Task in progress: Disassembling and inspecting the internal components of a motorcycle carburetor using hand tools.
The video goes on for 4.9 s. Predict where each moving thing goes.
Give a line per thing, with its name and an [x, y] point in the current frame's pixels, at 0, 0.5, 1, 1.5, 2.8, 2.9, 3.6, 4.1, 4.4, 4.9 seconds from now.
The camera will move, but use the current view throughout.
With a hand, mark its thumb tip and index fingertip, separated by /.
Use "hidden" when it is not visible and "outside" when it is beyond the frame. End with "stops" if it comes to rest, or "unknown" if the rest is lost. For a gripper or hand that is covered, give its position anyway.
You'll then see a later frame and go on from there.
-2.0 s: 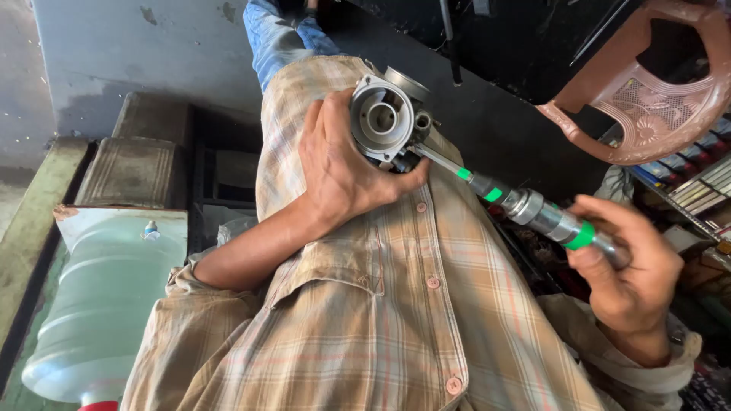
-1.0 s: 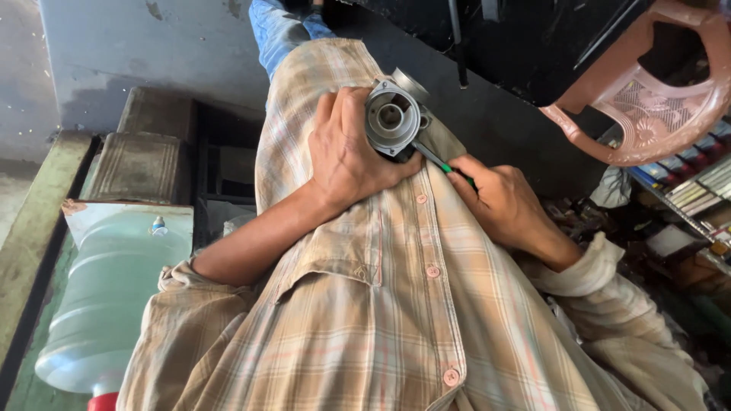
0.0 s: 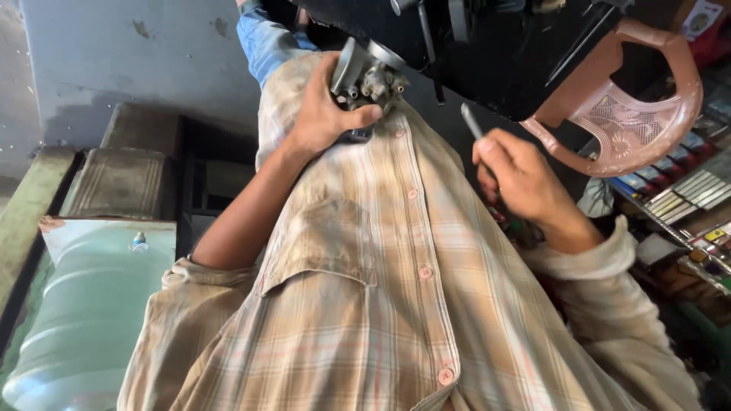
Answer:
metal carburetor body: [365, 82] [330, 28] [325, 20] [214, 93] [287, 9] [296, 13] [313, 18] [316, 27] stops
steel impact driver with green bands: [484, 154] [461, 144] [458, 114] [467, 112] [456, 125] [452, 129] [399, 98] [391, 81] stops
left hand: [378, 113]/[354, 57] [353, 53]/[312, 14] [330, 44]/[309, 3] [171, 120]/[256, 51] [315, 34]/outside [319, 35]/[263, 6] [338, 51]/[280, 6] [345, 59]/[288, 16] [350, 63]/[290, 19] [349, 64]/[290, 20]
right hand: [482, 145]/[480, 168] [449, 88]/[439, 109] [436, 79]/[424, 77] [448, 75]/[435, 70] [441, 90]/[427, 86] [438, 94]/[425, 90] [360, 61]/[361, 64] [357, 49]/[359, 60] [357, 47]/[360, 60] [353, 52]/[359, 64]

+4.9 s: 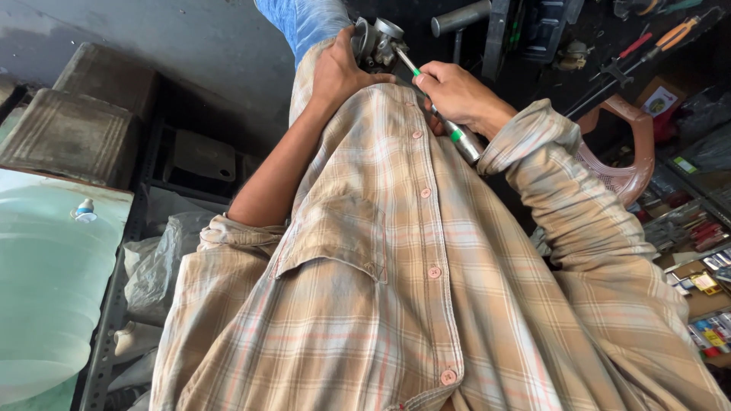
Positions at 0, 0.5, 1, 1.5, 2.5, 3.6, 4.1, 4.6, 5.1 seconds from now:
metal carburetor body: [377, 43] [378, 43] [381, 47] [386, 56] stops
steel impact driver with green bands: [441, 114] [441, 113] [416, 113] [444, 127] [463, 141] [461, 118] [463, 110] [469, 119] [468, 125]
steel hammer: [460, 21] [460, 21] [460, 21] [460, 21] [472, 60] [607, 222] [555, 192] outside [528, 174]
left hand: [393, 82]/[349, 24] [394, 83]/[351, 26] [393, 88]/[354, 30] [456, 148]/[494, 84] [490, 140]/[475, 132] [491, 108]/[468, 114] [491, 107]/[470, 107] [498, 112]/[469, 119] [489, 127]/[481, 123]
right hand: [418, 76]/[415, 88] [420, 78]/[415, 89] [405, 78]/[408, 63] [431, 61]/[424, 56] [465, 97]/[470, 92] [596, 261]/[555, 255] [540, 225]/[526, 225] [525, 215]/[522, 217] [530, 208]/[517, 206]

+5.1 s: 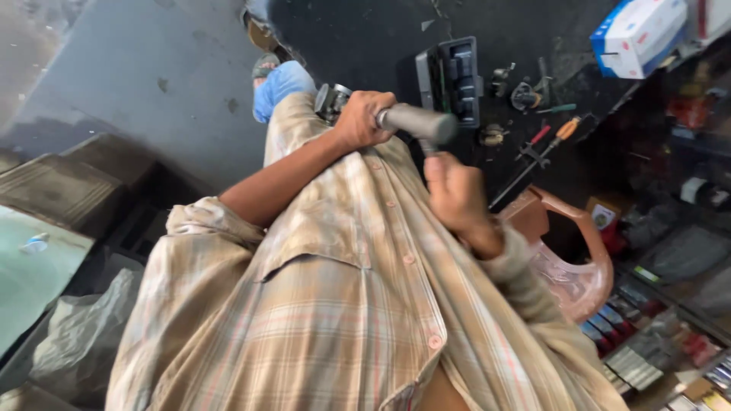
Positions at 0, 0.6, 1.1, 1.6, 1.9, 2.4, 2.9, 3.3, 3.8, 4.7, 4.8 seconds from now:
metal carburetor body: [331, 102] [331, 102] [331, 102] [331, 102] [331, 102] [334, 94] [346, 112] [347, 119] [353, 124] [396, 86] [396, 81]
steel impact driver with green bands: [383, 118] [379, 115] [380, 112] [384, 108] [393, 109] [378, 95] [386, 107] [383, 104] [404, 132] [468, 179] [477, 165]
steel hammer: [420, 124] [509, 133] [640, 272] [442, 108] [407, 61] outside stops
left hand: [399, 119]/[391, 114] [404, 108]/[383, 107] [401, 102]/[382, 107] [409, 102]/[387, 102] [413, 111]/[398, 103] [353, 119]/[330, 70] [361, 123]/[322, 107] [362, 127]/[325, 113] [363, 132]/[328, 113] [424, 99]/[401, 13] [426, 100]/[402, 14]
right hand: [433, 158]/[428, 168] [464, 173]/[451, 188] [606, 277]/[552, 240] [447, 145]/[439, 162] [412, 98]/[412, 107] [407, 99]/[404, 94] [396, 122]/[390, 96] [404, 116]/[388, 96] [422, 127]/[417, 133] [488, 191]/[468, 186] [477, 183]/[494, 160]

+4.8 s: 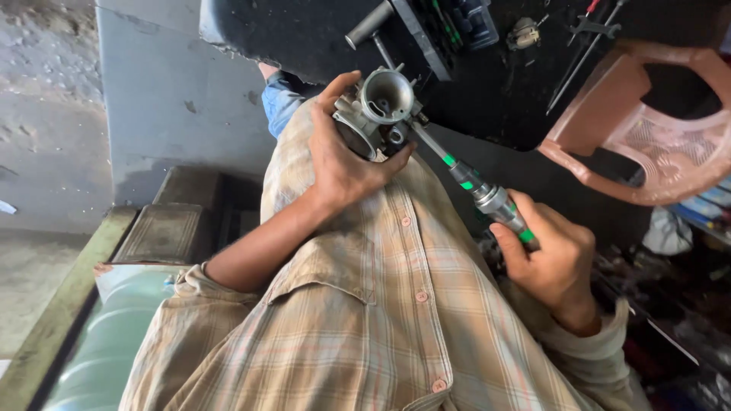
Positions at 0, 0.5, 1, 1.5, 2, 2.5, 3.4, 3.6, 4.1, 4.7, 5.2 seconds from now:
metal carburetor body: [378, 111] [309, 157] [290, 183] [293, 176] [316, 175] [317, 187] [330, 189] [332, 192] [332, 184] [344, 192] [339, 190]
steel impact driver with green bands: [490, 199] [459, 169] [454, 170] [464, 186] [474, 186] [475, 190] [509, 206] [512, 203] [494, 191] [420, 207] [415, 206]
left hand: [411, 145]/[349, 74] [342, 201]/[284, 116] [331, 230]/[283, 148] [322, 237]/[293, 143] [337, 225]/[315, 142] [340, 229]/[317, 149] [343, 234]/[331, 156] [350, 244]/[333, 154] [349, 234]/[326, 150] [346, 235]/[333, 154] [344, 237]/[329, 162]
right hand: [493, 221]/[508, 189] [521, 164]/[511, 161] [519, 161]/[504, 160] [532, 182]/[520, 173] [555, 191]/[539, 163] [551, 199]/[536, 163] [555, 235]/[587, 195] [589, 212]/[580, 178] [525, 218]/[535, 177] [423, 215]/[423, 206] [417, 215]/[419, 209]

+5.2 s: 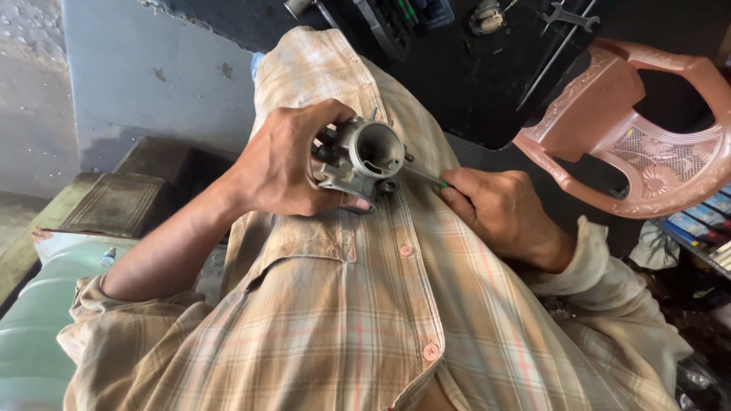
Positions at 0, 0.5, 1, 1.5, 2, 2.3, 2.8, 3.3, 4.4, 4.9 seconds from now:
metal carburetor body: [362, 160] [312, 127] [348, 122] [341, 118] [290, 86] [311, 79] [335, 76] [324, 79] [303, 85] [336, 79]
steel impact driver with green bands: [440, 183] [485, 160] [469, 60] [445, 9] outside stops
left hand: [364, 210]/[353, 132] [320, 169]/[299, 102] [305, 133]/[364, 86] [281, 116]/[350, 99] [249, 108]/[291, 82] [271, 88]/[315, 62] [305, 80]/[346, 55] [314, 120]/[311, 121] [270, 98]/[279, 111] [284, 78]/[335, 71]
right hand: [441, 193]/[442, 187] [493, 165]/[490, 180] outside/[460, 18] unknown

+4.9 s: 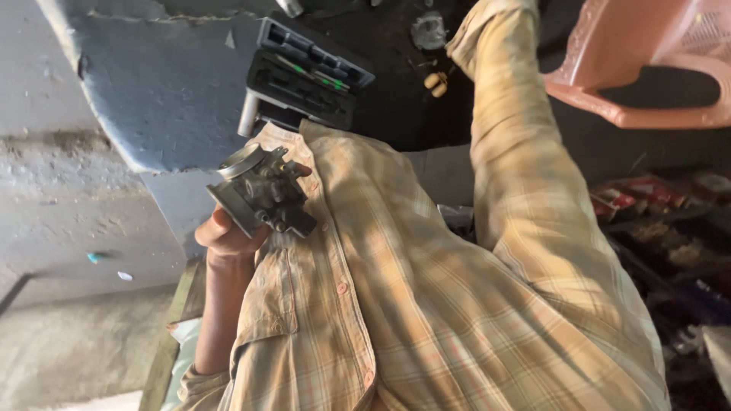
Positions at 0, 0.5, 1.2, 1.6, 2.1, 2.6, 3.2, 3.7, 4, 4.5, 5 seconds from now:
metal carburetor body: [263, 192] [242, 194] [247, 205] [250, 205] [254, 208] [227, 272] [228, 278] [227, 271] [237, 271] [240, 273] [243, 275]
green-handled screwdriver: hidden outside [351, 18] [341, 95] [322, 232] outside outside outside outside outside outside
open black plastic tool case: [308, 75] [308, 75] [320, 20] outside [286, 13] [286, 13] [286, 13] [286, 13] [286, 13] hidden hidden
left hand: [217, 219]/[261, 185] [210, 231]/[244, 172] [219, 237]/[250, 183] [227, 236]/[261, 179] [233, 251]/[258, 164] [268, 335]/[214, 233] [275, 331]/[206, 242] [273, 327]/[211, 241] [277, 330]/[225, 240] [275, 334]/[235, 239] [275, 338]/[240, 242]

